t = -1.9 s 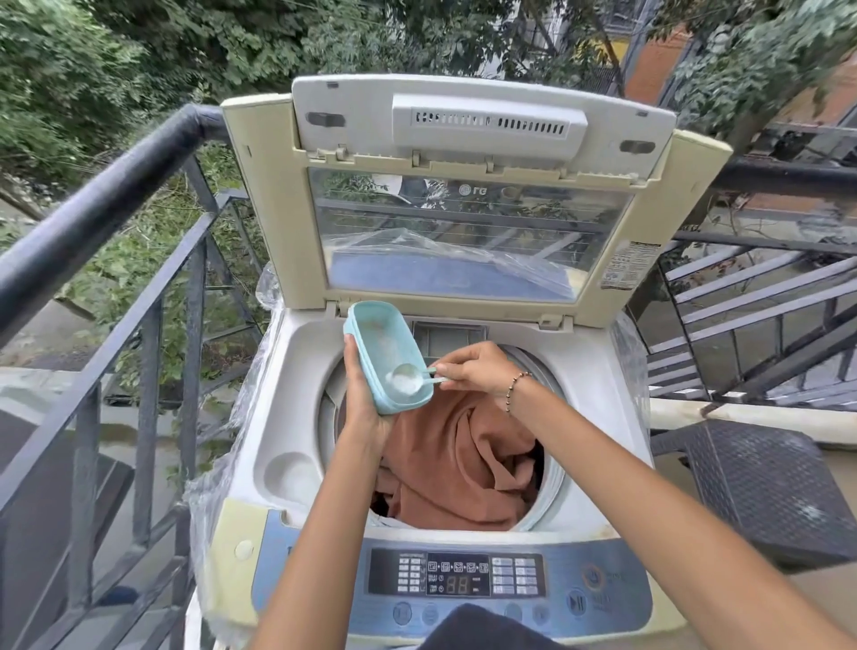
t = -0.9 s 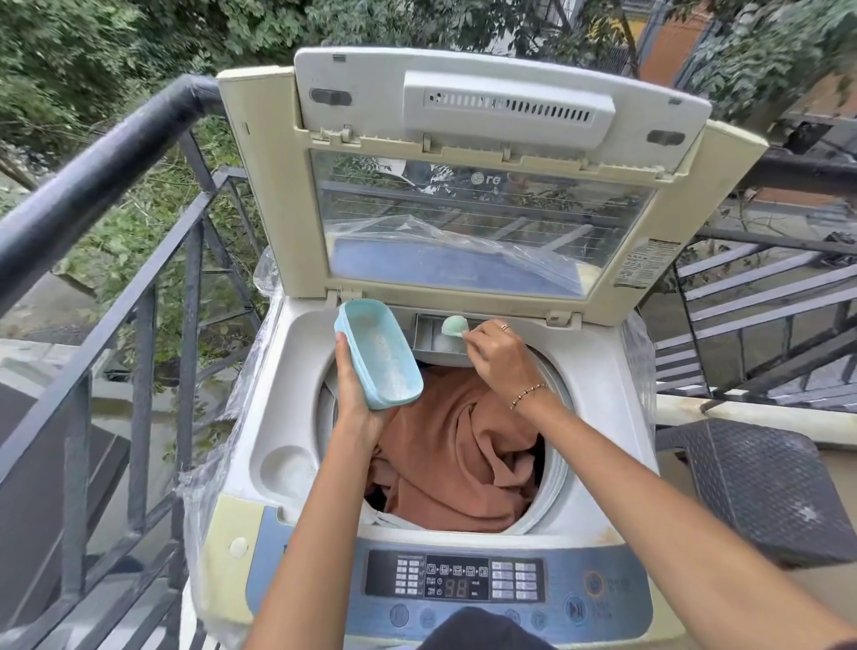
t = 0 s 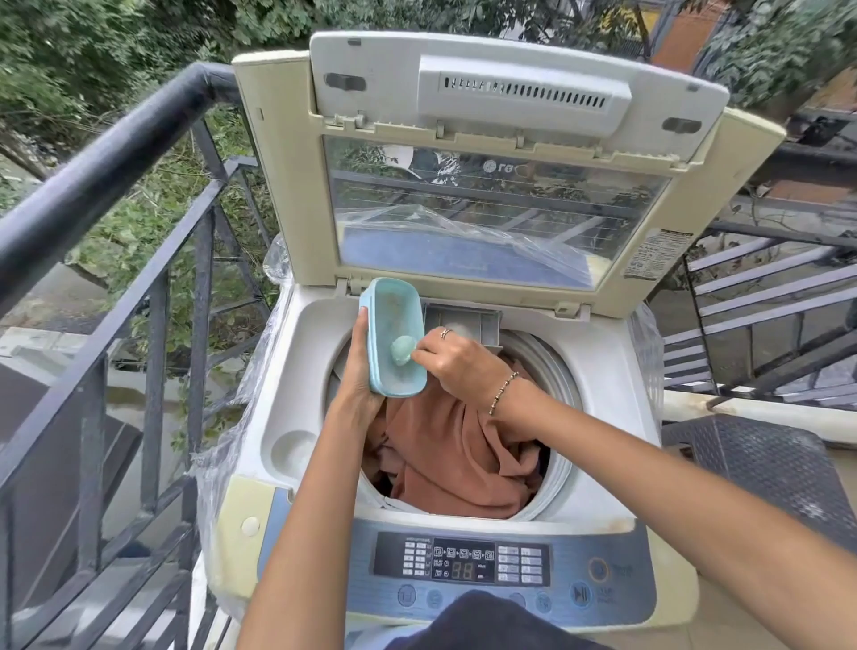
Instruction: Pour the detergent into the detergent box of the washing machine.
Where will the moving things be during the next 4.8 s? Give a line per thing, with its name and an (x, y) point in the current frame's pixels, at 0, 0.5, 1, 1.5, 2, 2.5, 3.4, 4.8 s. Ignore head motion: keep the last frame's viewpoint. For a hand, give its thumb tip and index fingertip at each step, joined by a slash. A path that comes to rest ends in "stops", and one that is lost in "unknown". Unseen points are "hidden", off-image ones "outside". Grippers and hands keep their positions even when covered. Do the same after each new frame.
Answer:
light blue detergent tub: (394, 338) (400, 337) (400, 347) (389, 349) (403, 354) (410, 362) (458, 364) outside
small pale green scoop: (404, 350) (406, 367) (404, 381) (404, 370) (464, 316) (466, 318) (786, 474) (786, 474)
left hand: (383, 305)/(420, 317) (376, 308)/(416, 320) (383, 314)/(417, 329) (360, 325)/(399, 328) (370, 335)/(403, 334) (376, 344)/(415, 343) (437, 343)/(476, 351) outside
right hand: (443, 351)/(429, 364) (429, 360)/(417, 361) (428, 369)/(426, 364) (433, 371)/(429, 372) (481, 320)/(478, 316) (482, 330)/(479, 324) (488, 352)/(492, 340) outside

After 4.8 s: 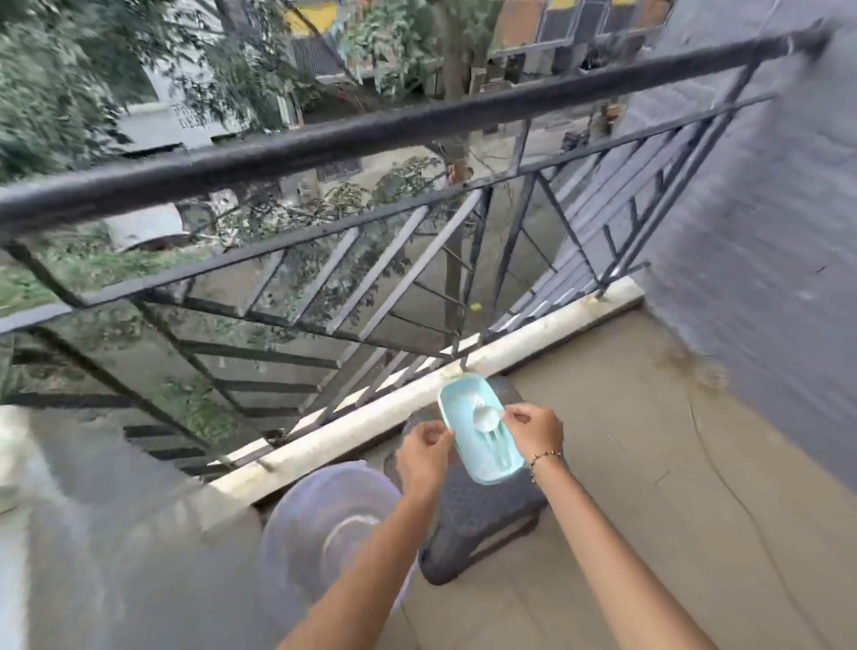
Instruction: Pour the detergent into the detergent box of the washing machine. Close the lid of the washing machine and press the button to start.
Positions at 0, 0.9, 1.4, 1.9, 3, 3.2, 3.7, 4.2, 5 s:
light blue detergent tub: (479, 429) (472, 451) (465, 458) stops
left hand: (455, 431)/(451, 437) (479, 479)/(472, 451) (399, 450)/(409, 441) (115, 528)/(107, 497) outside outside outside outside unknown
right hand: (505, 417)/(503, 413) (499, 449)/(491, 441) (445, 419)/(436, 413) (179, 478)/(190, 448) outside outside outside outside outside

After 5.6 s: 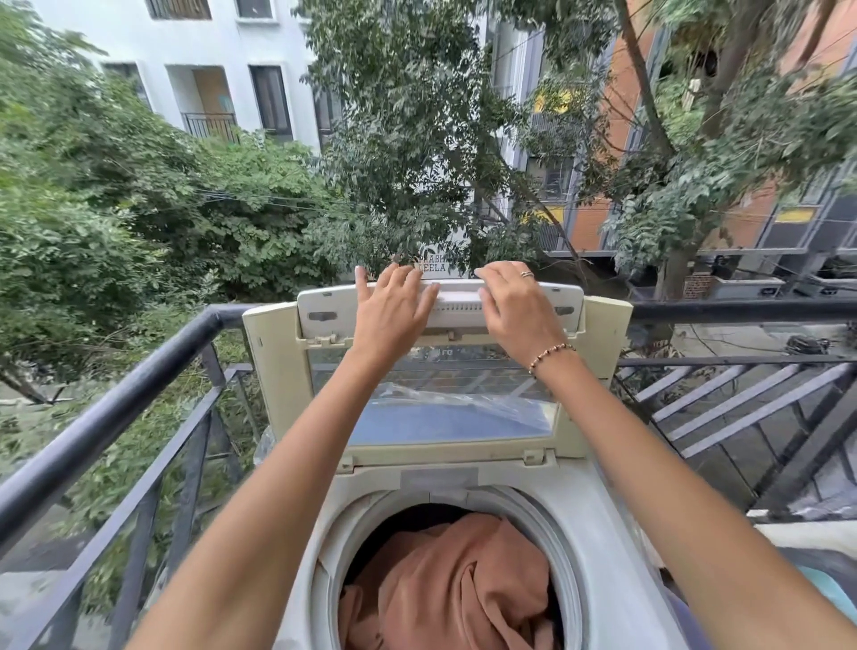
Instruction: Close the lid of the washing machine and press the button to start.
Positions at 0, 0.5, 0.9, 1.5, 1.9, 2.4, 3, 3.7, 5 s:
washing machine lid with window: (437, 375) (436, 376) (441, 387) (449, 453) (446, 540) (445, 556) (444, 552) (449, 557) (445, 562)
left hand: (433, 283)/(419, 272) (434, 285)/(416, 292) (439, 306)/(395, 326) (455, 485)/(424, 463) outside/(433, 647) outside outside outside outside
right hand: (487, 286)/(481, 275) (467, 288)/(471, 287) (475, 312)/(483, 317) (494, 489)/(498, 481) outside outside outside outside outside

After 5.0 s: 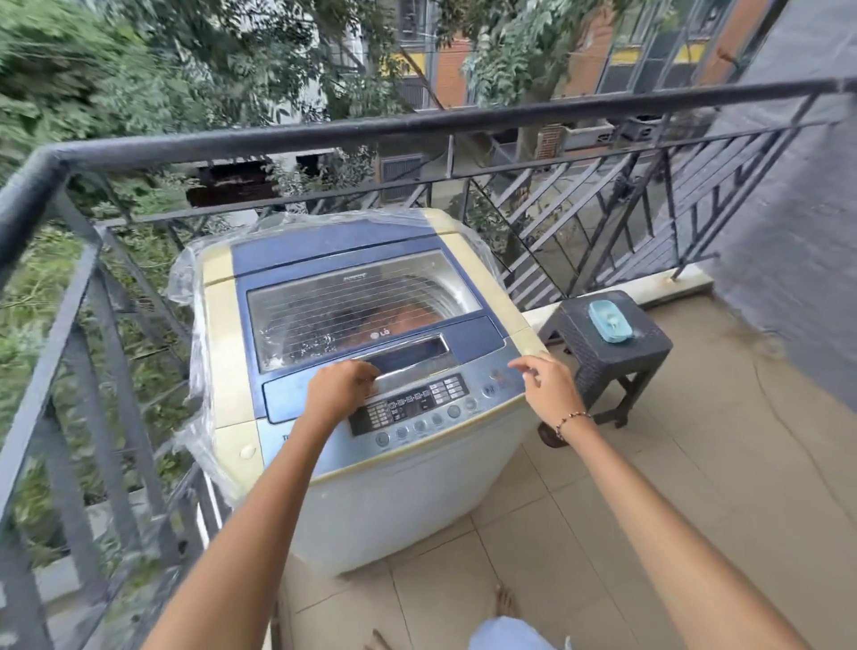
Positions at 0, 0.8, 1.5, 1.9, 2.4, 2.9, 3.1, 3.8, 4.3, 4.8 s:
right hand: (534, 375)/(512, 366) (516, 374)/(499, 374) (520, 389)/(499, 378) (508, 412)/(486, 389) (453, 446)/(425, 419) (433, 450)/(406, 433) (431, 450)/(406, 433) (434, 458)/(407, 436) (462, 426)/(438, 405) (520, 403)/(498, 386)

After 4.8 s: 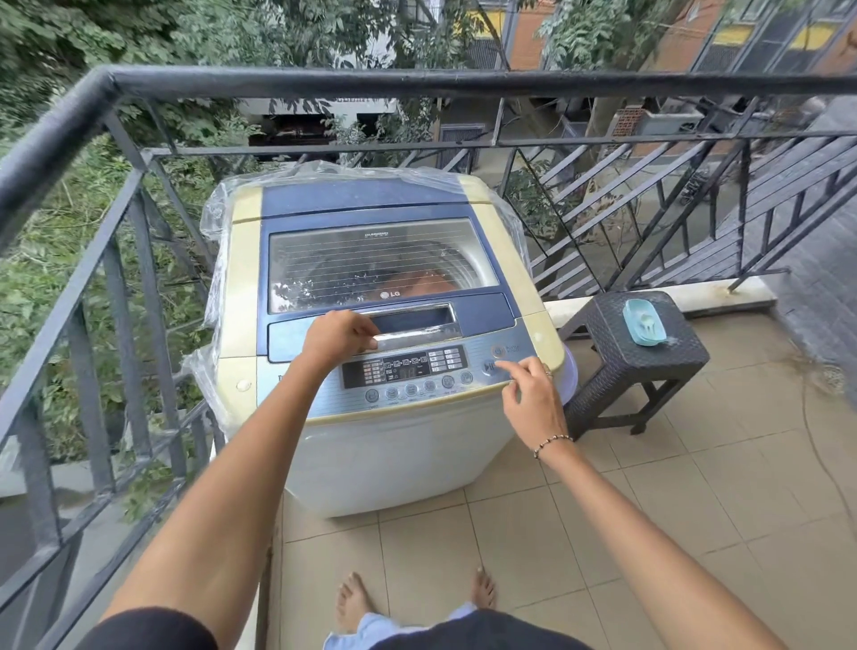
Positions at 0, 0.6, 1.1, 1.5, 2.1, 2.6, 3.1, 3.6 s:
left hand: (377, 341)/(376, 331) (378, 339)/(376, 332) (375, 340)/(377, 333) (376, 342)/(376, 331) (379, 340)/(378, 330) (379, 342)/(378, 334) (375, 345)/(373, 340) (383, 312)/(377, 314)
right hand: (516, 385)/(498, 364) (513, 388)/(492, 366) (506, 380)/(491, 373) (510, 384)/(490, 375) (508, 378)/(490, 373) (500, 352)/(485, 354) (468, 310)/(453, 305) (452, 285)/(449, 281)

